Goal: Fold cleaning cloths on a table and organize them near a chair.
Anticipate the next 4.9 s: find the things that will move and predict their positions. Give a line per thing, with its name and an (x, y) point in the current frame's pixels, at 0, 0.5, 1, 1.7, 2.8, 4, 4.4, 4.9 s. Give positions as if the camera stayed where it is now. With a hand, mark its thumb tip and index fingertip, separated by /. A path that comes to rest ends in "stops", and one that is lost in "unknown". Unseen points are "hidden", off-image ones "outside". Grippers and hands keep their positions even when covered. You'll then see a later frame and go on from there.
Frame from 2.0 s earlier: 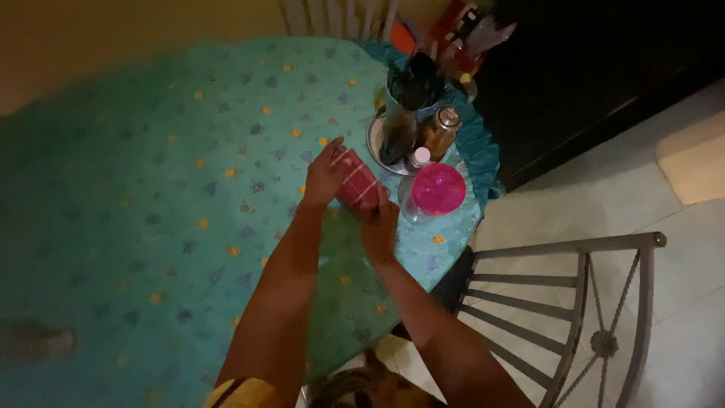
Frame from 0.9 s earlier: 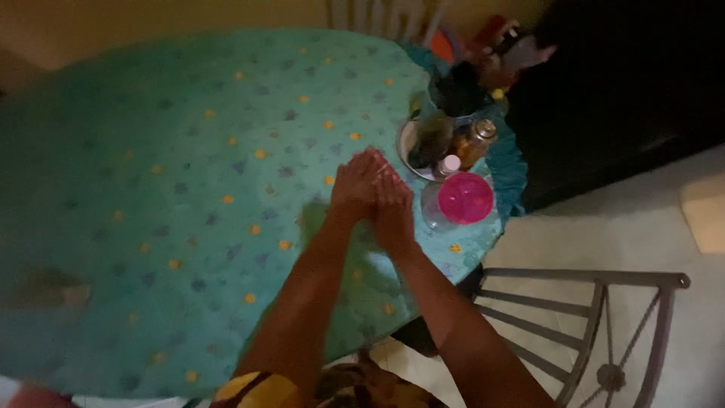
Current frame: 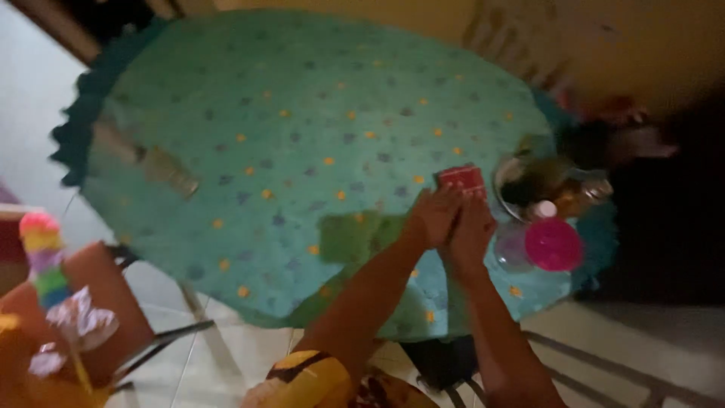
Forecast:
light green cloth: hidden hidden outside outside outside (67, 291) (240, 271) (342, 245)
left hand: (454, 222)/(465, 197) (380, 239)/(379, 207) (123, 289)/(128, 270) outside outside outside/(39, 258) (138, 209)/(194, 212) (333, 188)/(341, 186)
right hand: (442, 221)/(472, 192) (372, 216)/(370, 207) (114, 277)/(119, 269) outside outside (74, 250)/(88, 251) (279, 232)/(279, 230) (394, 220)/(409, 194)

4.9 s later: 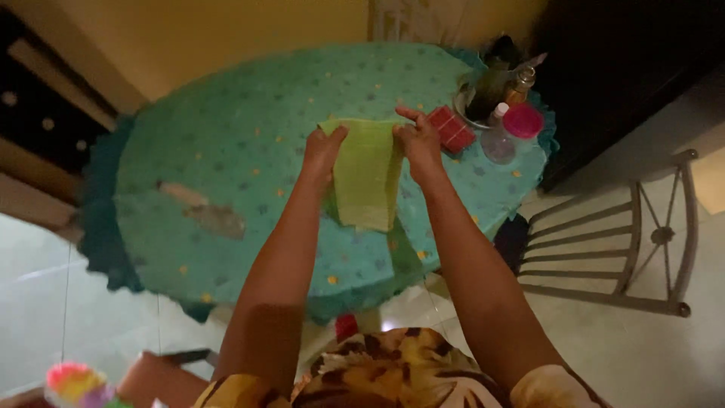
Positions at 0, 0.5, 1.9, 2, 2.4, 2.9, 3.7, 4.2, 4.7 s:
light green cloth: (366, 172) (379, 136) (347, 160) (347, 163) (346, 165) (345, 164) (309, 165) (318, 162) (324, 171)
left hand: (345, 128)/(349, 129) (359, 94)/(352, 78) (322, 209)/(326, 198) (322, 214)/(320, 204) (288, 207)/(276, 207) (281, 166)/(279, 191) (353, 175)/(348, 167) (358, 180)/(356, 167) (365, 157)/(360, 156)
right hand: (397, 129)/(398, 109) (408, 114)/(405, 102) (382, 194)/(375, 188) (386, 195)/(380, 190) (411, 186)/(410, 178) (411, 156)/(415, 154) (368, 187)/(360, 184) (376, 168)/(378, 170) (375, 147)/(373, 149)

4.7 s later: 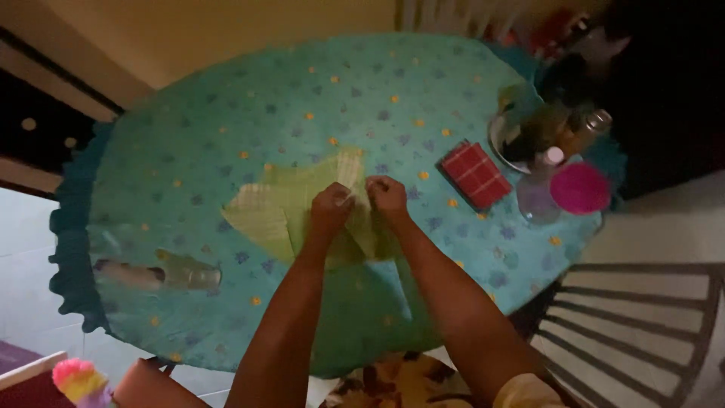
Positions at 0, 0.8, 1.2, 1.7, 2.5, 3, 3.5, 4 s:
light green cloth: (306, 207) (312, 221) (320, 237) (355, 271) (373, 269) (385, 269) (383, 259) (393, 230)
left hand: (354, 195)/(347, 193) (356, 184)/(351, 167) (382, 194)/(380, 183) (393, 247)/(383, 242) (390, 262)/(385, 250) (394, 250)/(388, 247) (377, 230)/(373, 224) (367, 180)/(371, 176)
right hand: (367, 182)/(366, 183) (375, 177)/(375, 176) (397, 190)/(393, 192) (442, 191)/(441, 190) (466, 184)/(472, 186) (469, 182)/(468, 188) (458, 176)/(461, 174) (445, 210)/(419, 215)

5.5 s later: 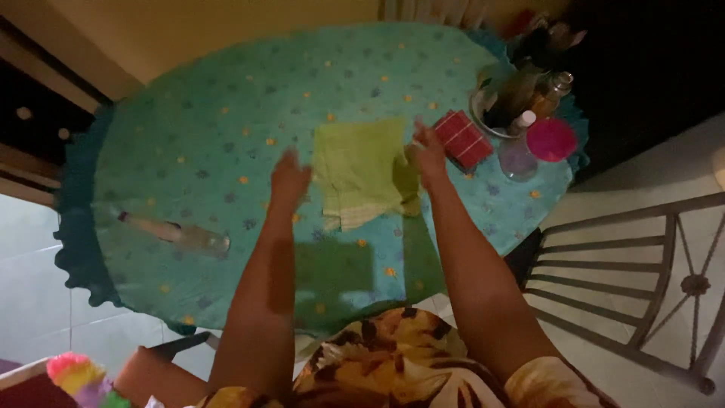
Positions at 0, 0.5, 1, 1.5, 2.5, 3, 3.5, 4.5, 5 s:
light green cloth: (364, 171) (364, 166) (367, 167) (370, 167) (358, 183) (354, 177) (355, 172) (337, 178) (332, 181)
left hand: (310, 166)/(289, 145) (334, 215)/(324, 207) (340, 215)/(336, 208) (339, 200)/(338, 180) (330, 172)/(328, 183) (313, 177)/(308, 178) (329, 191)/(315, 193) (297, 163)/(272, 154) (297, 223)/(298, 211)
right hand: (410, 144)/(415, 121) (337, 216)/(344, 210) (335, 200)/(339, 202) (352, 198)/(350, 198) (385, 179)/(391, 177) (402, 163)/(402, 152) (385, 174)/(389, 188) (398, 171)/(402, 178) (362, 176)/(368, 176)

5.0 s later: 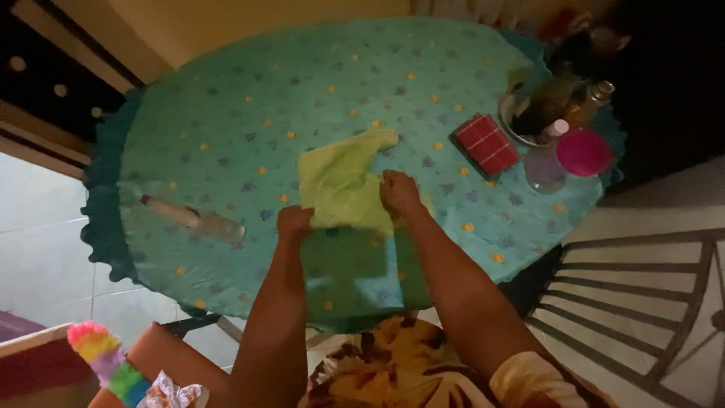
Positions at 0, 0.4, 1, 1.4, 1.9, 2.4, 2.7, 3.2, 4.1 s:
light green cloth: (349, 184) (349, 187) (359, 184) (363, 169) (369, 158) (365, 152) (367, 144) (368, 135) (398, 172)
left hand: (310, 223)/(312, 211) (311, 205)/(309, 207) (321, 166)/(308, 141) (318, 138)/(310, 118) (318, 123)/(316, 108) (310, 120)/(312, 107) (310, 114)/(309, 99) (303, 100)/(297, 98) (361, 210)/(355, 212)
right hand: (380, 181)/(387, 182) (385, 172)/(389, 183) (388, 170)/(383, 163) (410, 150)/(407, 143) (426, 129)/(433, 121) (425, 122)/(429, 102) (433, 113)/(445, 92) (441, 97)/(451, 74) (445, 193)/(449, 186)

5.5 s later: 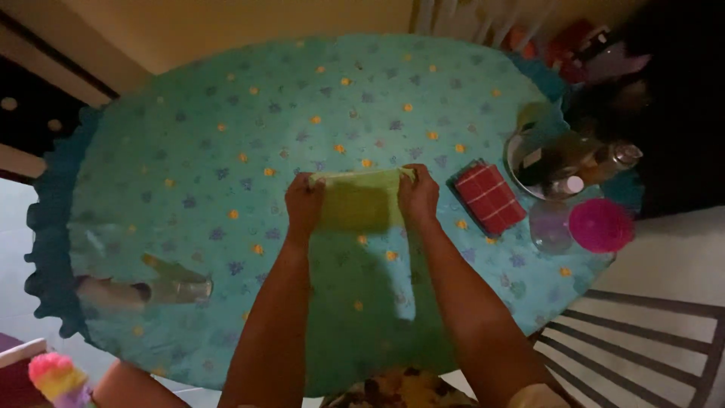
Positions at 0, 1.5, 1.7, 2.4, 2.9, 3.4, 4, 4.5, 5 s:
light green cloth: (359, 199) (359, 160) (361, 153) (350, 184) (351, 190) (352, 184) (355, 205) (369, 210) (455, 233)
left hand: (323, 178)/(316, 177) (344, 160)/(340, 147) (337, 164)/(337, 145) (336, 206)/(328, 214) (330, 207)/(331, 209) (342, 218)/(339, 207) (341, 198)/(321, 195) (355, 201)/(340, 197) (442, 219)/(435, 203)
right hand: (402, 175)/(406, 167) (374, 154)/(372, 146) (378, 157)/(379, 137) (369, 201)/(367, 197) (372, 208)/(377, 198) (377, 223)/(368, 196) (373, 194)/(383, 184) (388, 206)/(394, 188) (477, 238)/(488, 225)

